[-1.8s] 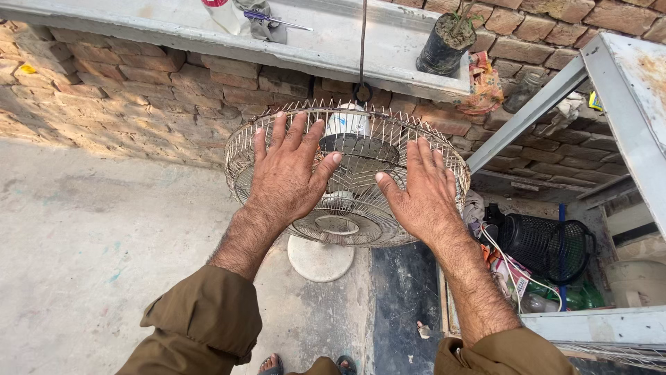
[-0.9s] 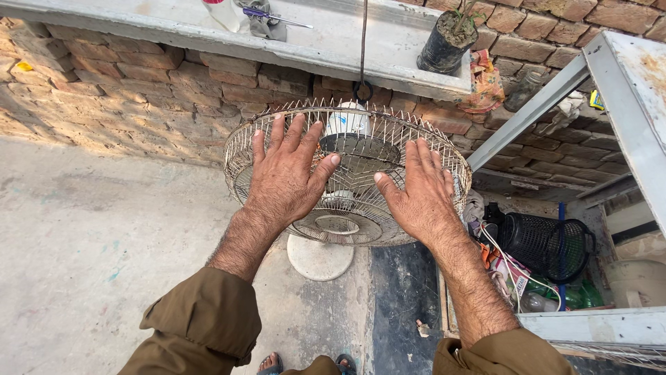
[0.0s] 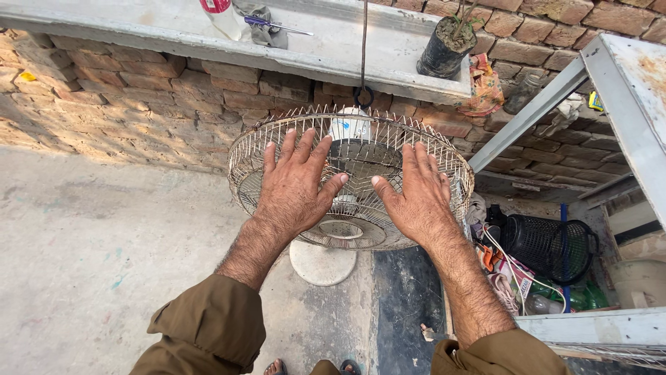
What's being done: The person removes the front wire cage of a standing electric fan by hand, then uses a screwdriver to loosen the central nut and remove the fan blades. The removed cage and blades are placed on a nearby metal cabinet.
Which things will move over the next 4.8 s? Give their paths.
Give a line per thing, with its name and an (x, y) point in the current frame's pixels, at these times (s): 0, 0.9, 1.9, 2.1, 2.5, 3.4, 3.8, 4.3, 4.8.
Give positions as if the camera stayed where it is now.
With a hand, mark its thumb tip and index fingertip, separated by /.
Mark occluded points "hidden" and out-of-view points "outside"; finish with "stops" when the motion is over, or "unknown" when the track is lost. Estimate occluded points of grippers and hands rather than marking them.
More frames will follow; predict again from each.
left hand: (342, 176)/(324, 139) (363, 145)/(348, 145) (381, 138)/(390, 120) (383, 132)/(391, 111) (384, 124)/(391, 108) (319, 136)/(315, 113) (307, 139)/(298, 111) (290, 141)/(287, 113) (265, 139)/(264, 127)
right hand: (376, 180)/(411, 146) (371, 169)/(407, 139) (376, 182)/(403, 125) (376, 184)/(403, 125) (379, 187)/(405, 124) (381, 174)/(406, 122) (370, 153)/(401, 111) (306, 154)/(311, 114) (306, 160)/(309, 124)

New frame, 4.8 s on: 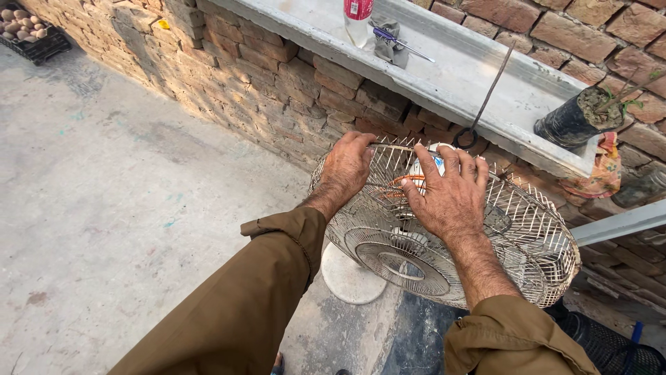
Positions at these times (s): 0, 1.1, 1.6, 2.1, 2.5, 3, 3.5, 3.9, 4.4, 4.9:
left hand: (369, 150)/(372, 138) (367, 149)/(367, 145) (372, 152)/(367, 147) (366, 159)/(373, 143) (363, 162)/(372, 138) (372, 154)/(369, 144) (372, 155)/(373, 143) (372, 152)/(372, 141) (375, 148)/(368, 141) (354, 132)/(357, 129)
right hand: (405, 184)/(420, 150) (406, 185)/(423, 148) (402, 179)/(427, 150) (397, 178)/(417, 145) (396, 178)/(417, 146) (392, 171)/(420, 149) (392, 170)/(420, 149) (392, 168)/(420, 148) stops

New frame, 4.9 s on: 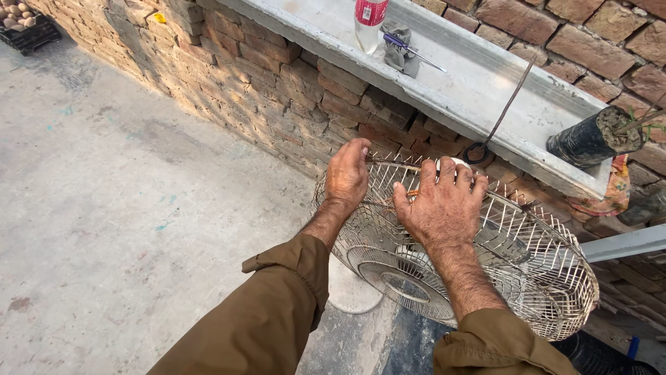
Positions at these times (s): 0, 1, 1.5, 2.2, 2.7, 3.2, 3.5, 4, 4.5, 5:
left hand: (364, 147)/(367, 143) (365, 180)/(357, 158) (361, 196)/(351, 173) (365, 229)/(349, 182) (319, 205)/(316, 178) (309, 201)/(323, 174) (319, 207)/(325, 177) (318, 196)/(330, 169) (344, 180)/(353, 153) (400, 185)/(418, 159)
right hand: (400, 188)/(433, 165) (404, 191)/(420, 162) (403, 192)/(417, 161) (407, 195)/(419, 163) (343, 193)/(354, 161) (325, 190)/(334, 163) (325, 194)/(334, 166) (326, 195)/(336, 166) (348, 201)/(364, 165) (391, 211)/(417, 174)

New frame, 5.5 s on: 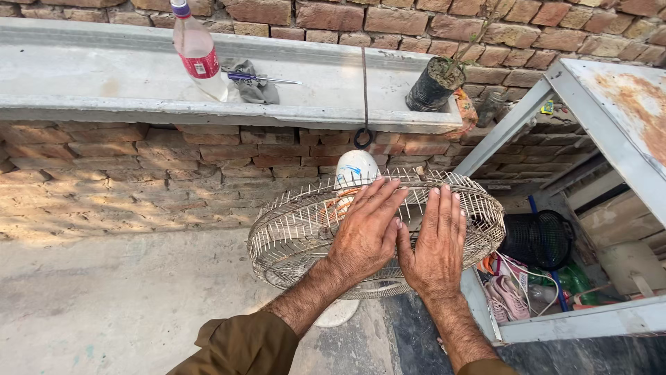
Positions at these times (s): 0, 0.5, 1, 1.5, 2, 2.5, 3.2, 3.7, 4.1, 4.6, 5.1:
left hand: (395, 218)/(404, 189) (413, 229)/(427, 194) (482, 234)/(499, 206) (482, 230)/(487, 198) (478, 232)/(483, 194) (479, 231)/(483, 194) (479, 231)/(484, 195) (493, 219)/(498, 175) (486, 203)/(479, 155) (487, 207)/(476, 183) (484, 210)/(476, 187)
right hand: (401, 224)/(437, 189) (429, 221)/(437, 194) (517, 215)/(499, 226) (500, 208)/(491, 219) (475, 200)/(482, 215) (481, 194)/(482, 204) (490, 195)/(492, 202) (487, 201)/(490, 195) (486, 207)/(493, 201) (492, 210)/(496, 205) (491, 212)/(493, 203)

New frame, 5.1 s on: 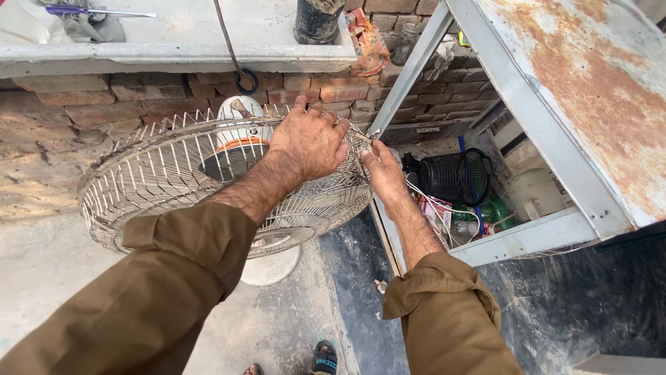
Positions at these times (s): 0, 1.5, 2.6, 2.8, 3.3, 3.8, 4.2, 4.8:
round wire front fan cage: (229, 198) (199, 210) (191, 208) (187, 204) (186, 210) (199, 205) (213, 202) (233, 206)
left hand: (344, 148)/(340, 123) (366, 179)/(360, 164) (361, 181)/(356, 169) (362, 180)/(359, 165) (361, 192)/(361, 178) (362, 204)/(368, 194) (329, 203)/(346, 182) (218, 216)/(179, 161)
right hand: (366, 151)/(376, 141) (346, 182)/(342, 189) (354, 189)/(350, 194) (356, 199)/(347, 204) (357, 204)/(347, 206) (365, 197)/(369, 187) (351, 186)/(365, 170) (351, 189)/(352, 188)

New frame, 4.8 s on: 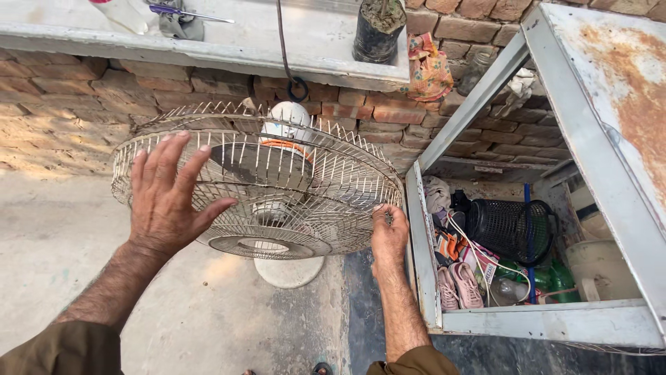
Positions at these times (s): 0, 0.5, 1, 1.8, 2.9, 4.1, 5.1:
round wire front fan cage: (260, 200) (259, 203) (263, 203) (267, 211) (272, 211) (228, 210) (232, 208)
left hand: (233, 205)/(207, 146) (192, 199)/(150, 175) (193, 193)/(162, 183) (204, 206)/(169, 196) (217, 198)/(186, 187) (125, 198)/(112, 189) (129, 201)/(114, 194)
right hand: (375, 209)/(377, 208) (380, 213)/(391, 202) (383, 213)/(383, 212) (400, 218)/(396, 218) (409, 229)/(404, 229) (350, 221)/(340, 226) (352, 211)/(346, 213)

